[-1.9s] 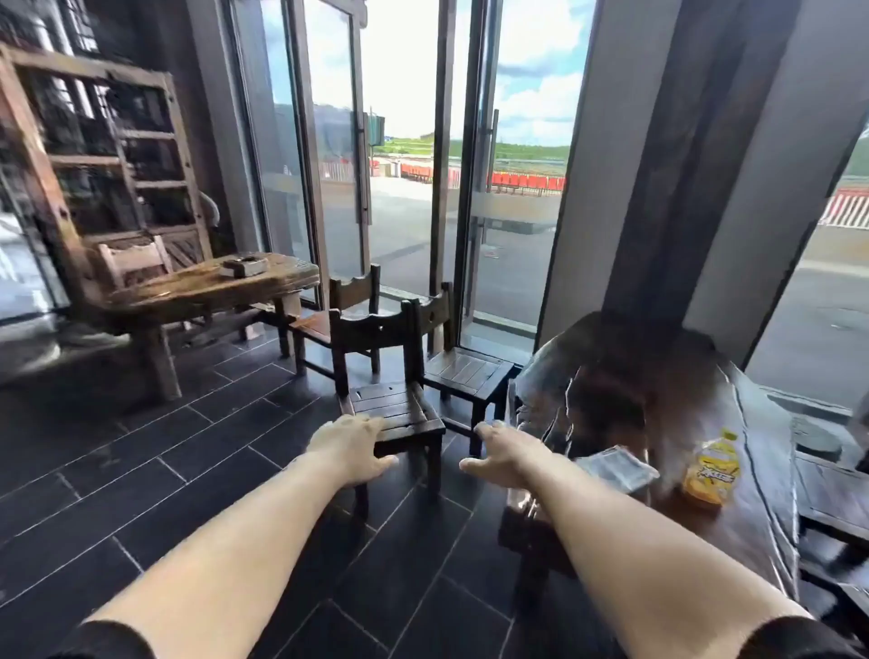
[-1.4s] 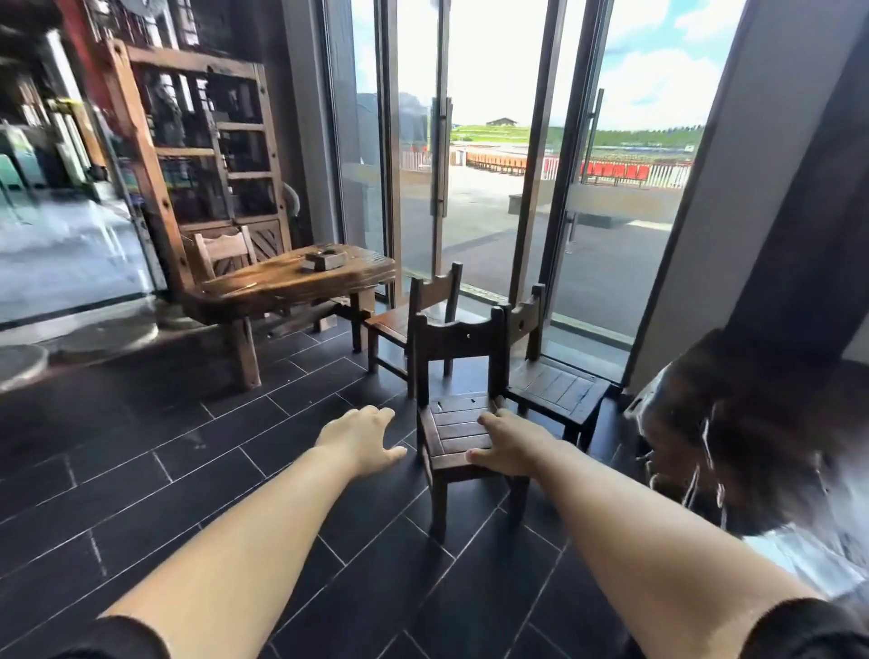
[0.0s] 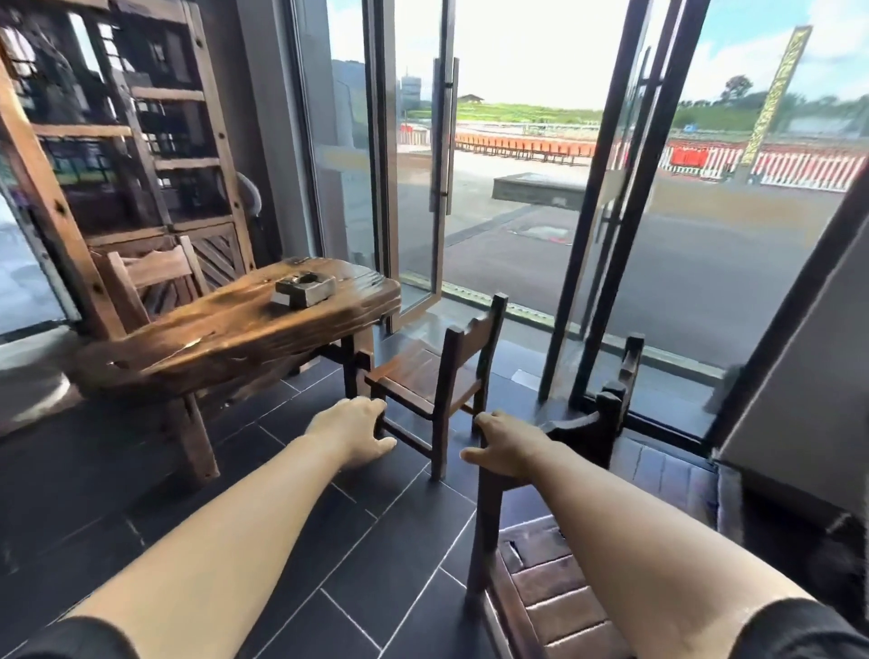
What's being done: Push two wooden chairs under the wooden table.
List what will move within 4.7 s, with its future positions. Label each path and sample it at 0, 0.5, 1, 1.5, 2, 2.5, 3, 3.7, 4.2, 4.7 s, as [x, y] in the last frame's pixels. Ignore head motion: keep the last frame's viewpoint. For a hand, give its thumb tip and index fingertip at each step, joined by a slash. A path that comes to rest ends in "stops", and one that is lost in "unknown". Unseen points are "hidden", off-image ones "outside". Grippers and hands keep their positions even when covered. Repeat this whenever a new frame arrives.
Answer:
reddish-brown wooden chair: [550, 571] [550, 571] [550, 571] [550, 571] [550, 571] [550, 571] [550, 571] [550, 571] [562, 594] [560, 601]
left hand: [397, 436]/[384, 403] [396, 351]/[392, 335] [442, 292]/[441, 283] [512, 286]/[521, 279] [573, 301]/[589, 302] [623, 355]/[647, 361] [639, 394]/[670, 411] [581, 402]/[597, 418] [562, 406]/[584, 434] [562, 419]/[581, 431]
right hand: [463, 450]/[482, 427] [448, 366]/[466, 357] [481, 308]/[498, 308] [541, 303]/[564, 311] [583, 327]/[609, 343] [623, 384]/[650, 413] [608, 416]/[618, 448] [558, 411]/[551, 436] [543, 424]/[529, 441] [547, 428]/[531, 444]

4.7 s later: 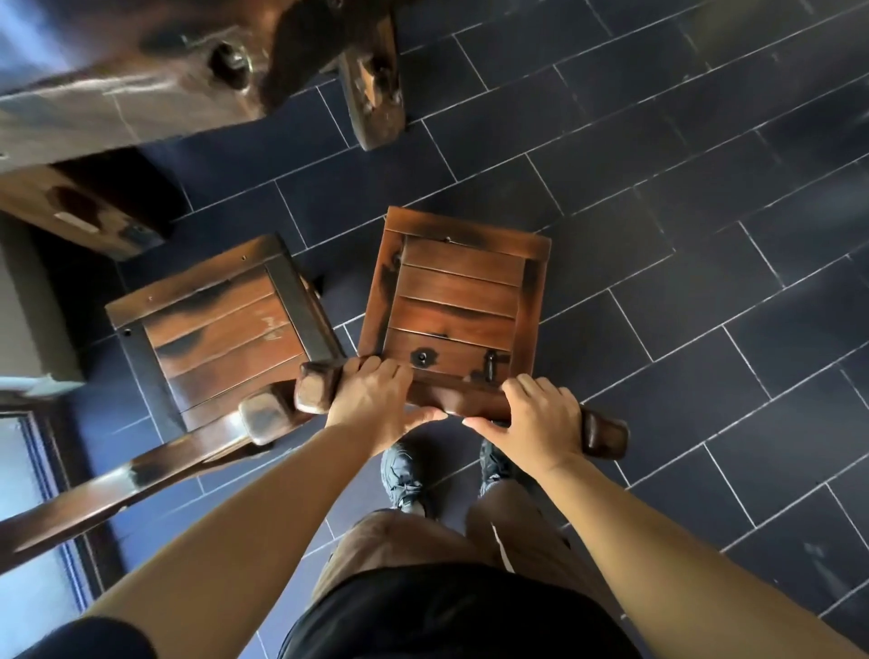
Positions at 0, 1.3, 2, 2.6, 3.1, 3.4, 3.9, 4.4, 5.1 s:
reddish-brown wooden chair: [455, 326] [409, 285] [404, 278] [397, 265] [378, 233] [363, 202] [342, 165] [335, 156] [352, 170]
left hand: [439, 411]/[397, 391] [437, 357]/[396, 357] [446, 336]/[396, 340] [444, 312]/[389, 319] [416, 261]/[365, 263] [393, 217]/[346, 224] [359, 150]/[321, 161] [347, 133]/[311, 146] [349, 146]/[307, 134]
right hand: [469, 418]/[513, 404] [469, 338]/[489, 310] [467, 330]/[487, 298] [459, 307]/[480, 278] [433, 252]/[458, 232] [408, 209]/[437, 191] [375, 148]/[399, 136] [364, 133]/[397, 122] [377, 127]/[378, 95]

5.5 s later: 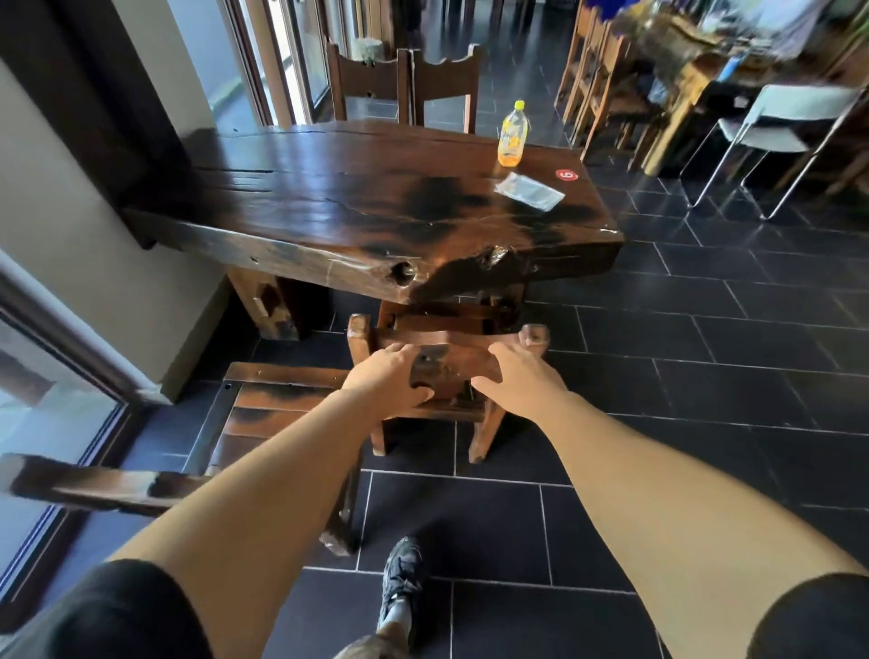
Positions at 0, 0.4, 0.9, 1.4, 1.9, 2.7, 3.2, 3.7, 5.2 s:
wooden chair with dark-edged seat: [265, 442] [265, 442] [265, 442] [265, 442] [267, 447] [276, 439] [289, 409] [299, 378] [311, 348]
left hand: [432, 390]/[421, 344] [366, 439]/[353, 393] [186, 430]/[197, 377] [87, 439]/[102, 401] [107, 501]/[126, 460] [148, 479]/[137, 465] [174, 428]/[166, 412] [203, 375]/[195, 364] [197, 333]/[207, 315]
right hand: [474, 375]/[490, 346] [437, 425]/[457, 386] [243, 420]/[281, 386] [140, 443]/[188, 419] [149, 501]/[214, 482] [177, 477]/[230, 464] [200, 428]/[247, 419] [228, 378]/[267, 370] [246, 328]/[268, 307]

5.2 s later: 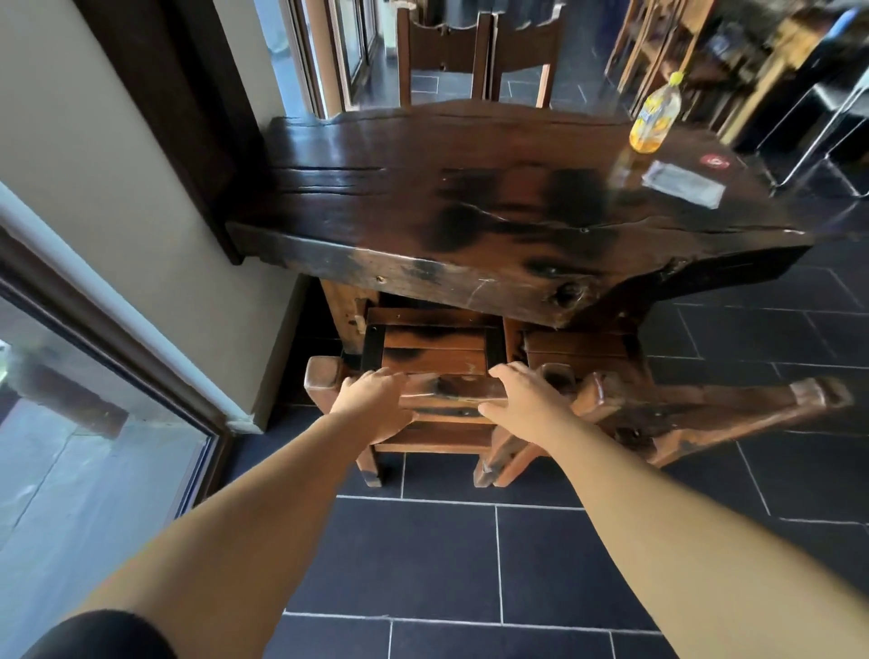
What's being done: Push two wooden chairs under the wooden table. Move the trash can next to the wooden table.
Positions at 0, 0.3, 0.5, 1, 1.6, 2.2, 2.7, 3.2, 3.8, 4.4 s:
left hand: [413, 410]/[408, 379] [429, 395]/[417, 346] [428, 405]/[416, 343] [427, 489]/[416, 416] [515, 486]/[511, 420] [842, 470]/[814, 416] outside outside outside outside
right hand: [480, 402]/[490, 368] [504, 417]/[517, 370] [515, 441]/[527, 383] [545, 517]/[558, 452] [628, 501]/[647, 437] outside outside outside outside outside

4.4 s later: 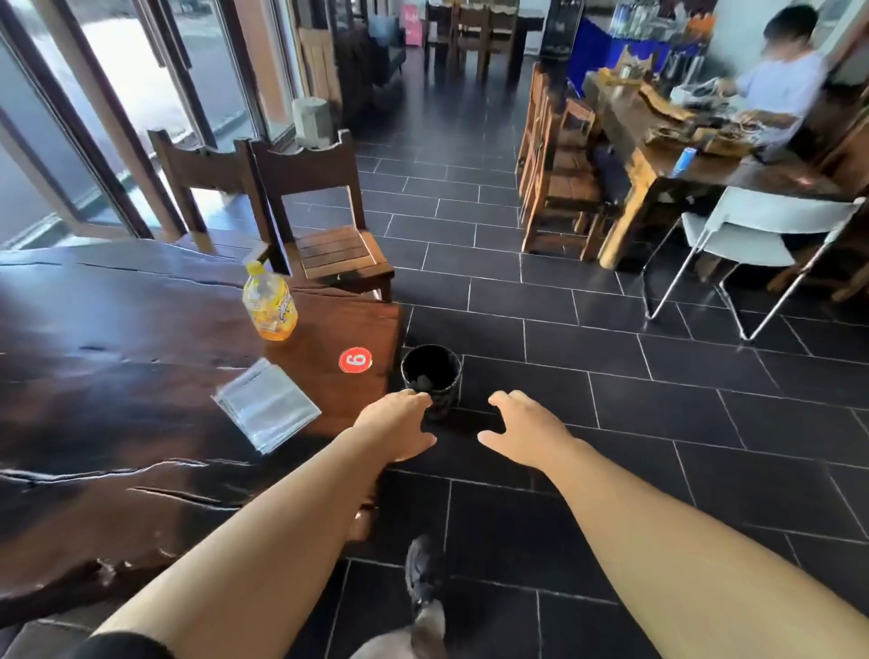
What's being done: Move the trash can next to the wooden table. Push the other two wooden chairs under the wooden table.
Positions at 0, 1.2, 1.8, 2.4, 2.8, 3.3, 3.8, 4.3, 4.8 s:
left hand: [433, 437]/[426, 405] [351, 346]/[321, 350] [317, 369]/[288, 374] [375, 266]/[356, 262] [455, 207]/[438, 204] [454, 173]/[442, 171] [420, 128]/[409, 127] [386, 107]/[373, 109] [334, 109]/[322, 113]
right hand: [480, 430]/[492, 400] [371, 321]/[350, 305] [330, 337]/[308, 325] [392, 249]/[384, 239] [465, 200]/[457, 194] [472, 159]/[467, 156] [435, 124]/[431, 122] [397, 99]/[391, 98] [338, 97]/[326, 96]

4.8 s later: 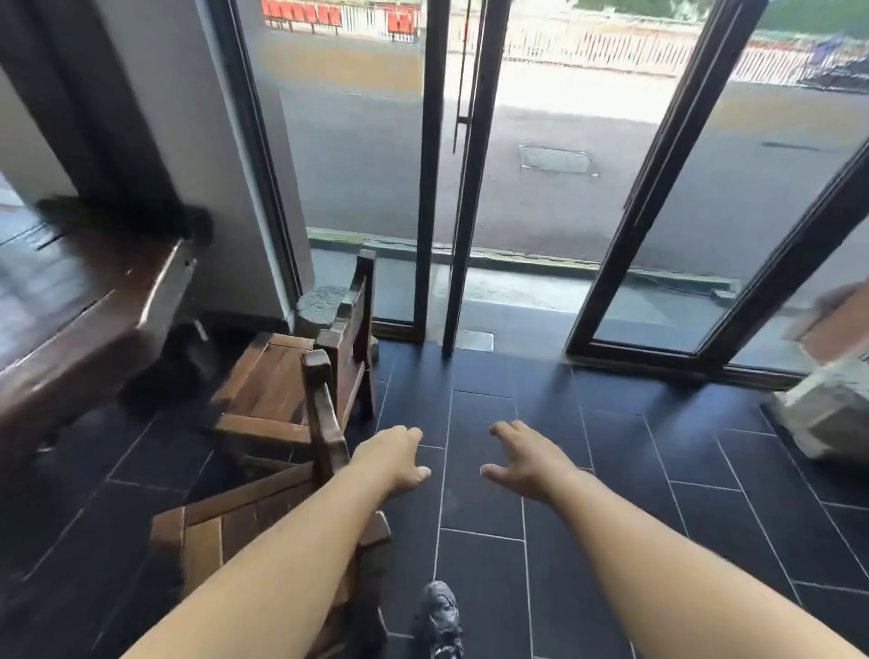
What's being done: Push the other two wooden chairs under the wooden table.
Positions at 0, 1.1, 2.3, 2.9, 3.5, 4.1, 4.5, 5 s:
wooden chair with orange-brown seat: [265, 530] [265, 530] [277, 553] [262, 535] [254, 510] [253, 510] [228, 509] [181, 505]
left hand: [429, 469]/[415, 443] [332, 421]/[302, 444] [348, 463]/[348, 498] [331, 467]/[322, 505] [304, 465]/[284, 504] [305, 461]/[281, 510] [273, 458]/[247, 507] [209, 455]/[180, 502]
right hand: [481, 467]/[493, 434] [336, 386]/[305, 391] [343, 439]/[317, 427] [332, 444]/[316, 428] [316, 440]/[307, 426] [314, 448]/[310, 428] [283, 447]/[279, 425] [221, 442]/[224, 422]

